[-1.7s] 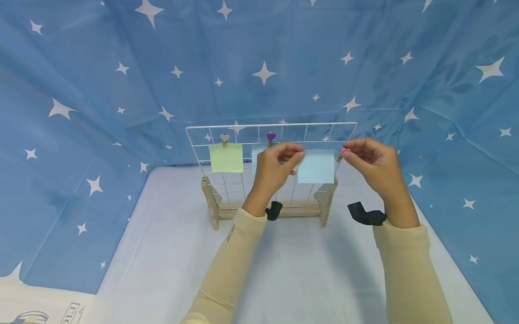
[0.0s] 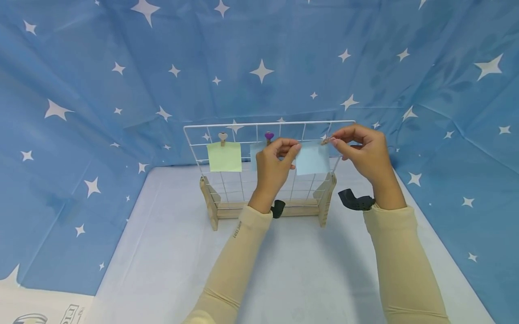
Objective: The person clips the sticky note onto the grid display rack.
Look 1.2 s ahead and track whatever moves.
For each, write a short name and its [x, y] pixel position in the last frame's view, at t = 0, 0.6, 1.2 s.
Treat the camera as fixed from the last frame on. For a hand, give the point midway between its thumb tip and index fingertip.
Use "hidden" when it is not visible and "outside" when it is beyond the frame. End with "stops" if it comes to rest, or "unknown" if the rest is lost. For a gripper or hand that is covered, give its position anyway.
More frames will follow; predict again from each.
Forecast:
right hand: [337, 138] [335, 136] [326, 135]

